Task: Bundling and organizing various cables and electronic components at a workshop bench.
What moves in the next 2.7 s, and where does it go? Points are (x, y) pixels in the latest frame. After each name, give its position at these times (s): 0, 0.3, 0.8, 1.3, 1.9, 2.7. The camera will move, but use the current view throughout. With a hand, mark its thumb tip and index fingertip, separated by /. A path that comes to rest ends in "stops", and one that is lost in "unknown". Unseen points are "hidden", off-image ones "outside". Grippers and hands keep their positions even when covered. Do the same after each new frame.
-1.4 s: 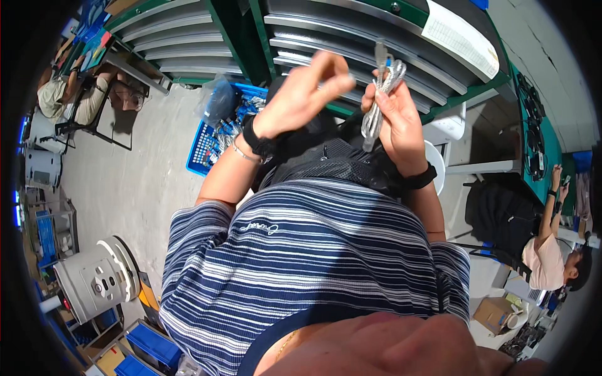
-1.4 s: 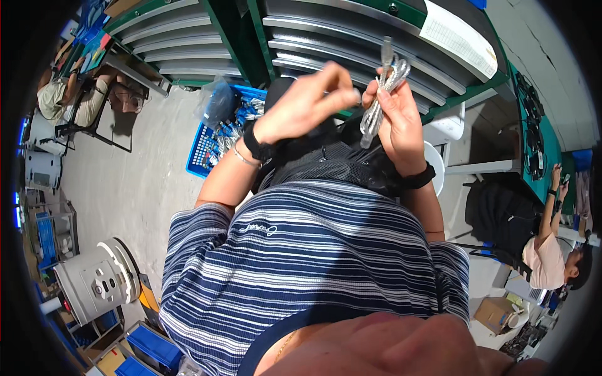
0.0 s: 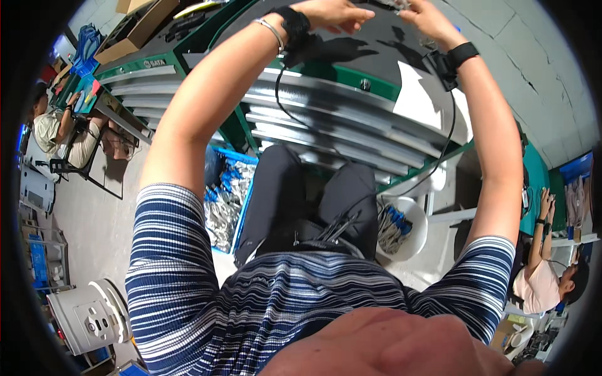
coiled silver-grey USB cable with blue connector: (400, 5) (380, 20) (369, 24) (375, 19) (373, 21) (354, 35)
left hand: (374, 18)/(360, 25) outside/(374, 8) outside outside outside (366, 13)/(365, 14)
right hand: (397, 15)/(394, 7) (372, 16)/(364, 8) (369, 20)/(364, 18) (371, 15)/(365, 14) (372, 13)/(362, 10) (390, 2)/(404, 2)

